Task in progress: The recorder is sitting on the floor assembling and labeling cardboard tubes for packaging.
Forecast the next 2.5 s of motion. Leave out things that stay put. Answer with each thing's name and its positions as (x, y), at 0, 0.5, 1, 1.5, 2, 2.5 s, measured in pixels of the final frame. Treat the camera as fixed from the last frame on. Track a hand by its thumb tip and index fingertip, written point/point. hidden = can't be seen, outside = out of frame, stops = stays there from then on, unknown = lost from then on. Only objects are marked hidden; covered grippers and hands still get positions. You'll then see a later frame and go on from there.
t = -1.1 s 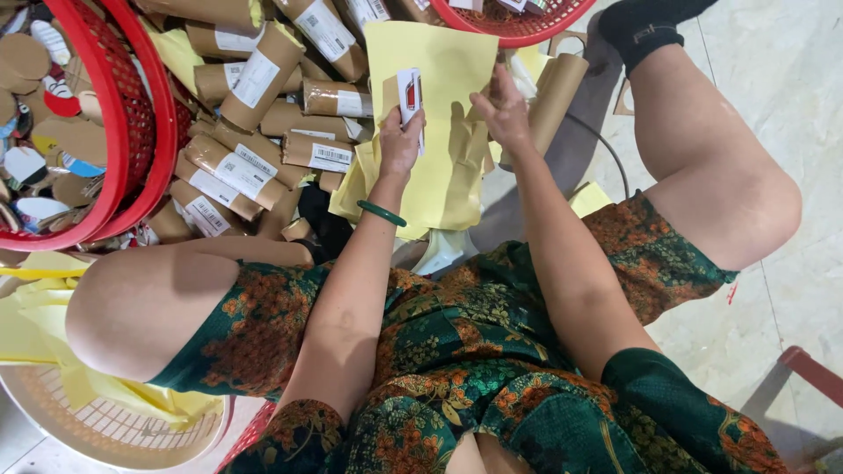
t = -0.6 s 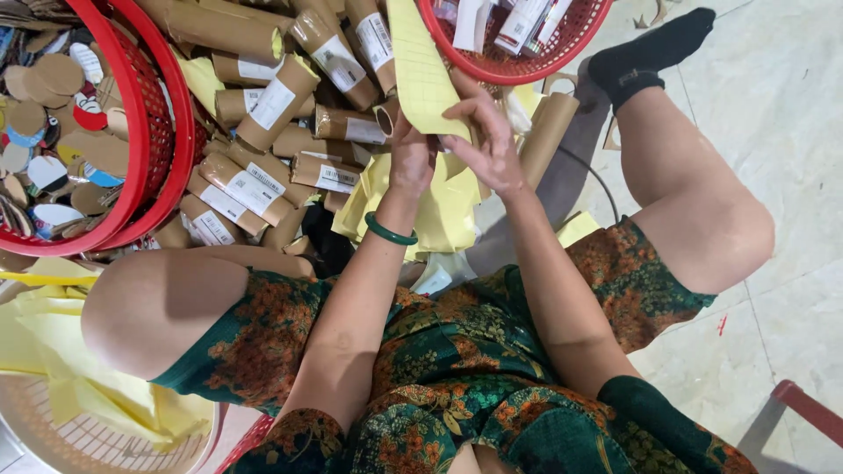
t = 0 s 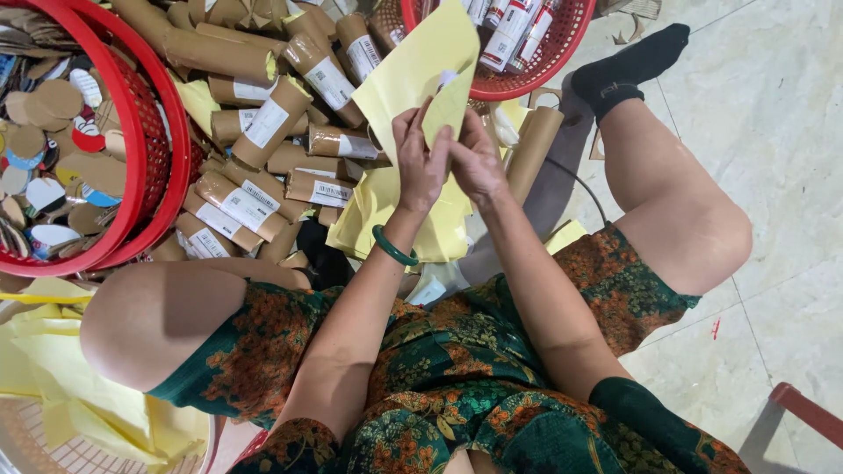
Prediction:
yellow paper sheet: (419, 76) (441, 97) (458, 102) (476, 116) (446, 86) (442, 108)
left hand: (439, 125)/(433, 99) (441, 134)/(429, 104) (456, 128)/(450, 107) (405, 108)/(398, 85) (459, 125)/(437, 92) (437, 118)/(448, 119)
right hand: (441, 138)/(446, 106) (458, 133)/(456, 110) (487, 118)/(462, 107) (492, 120)/(473, 106) (444, 135)/(464, 90) (450, 142)/(464, 92)

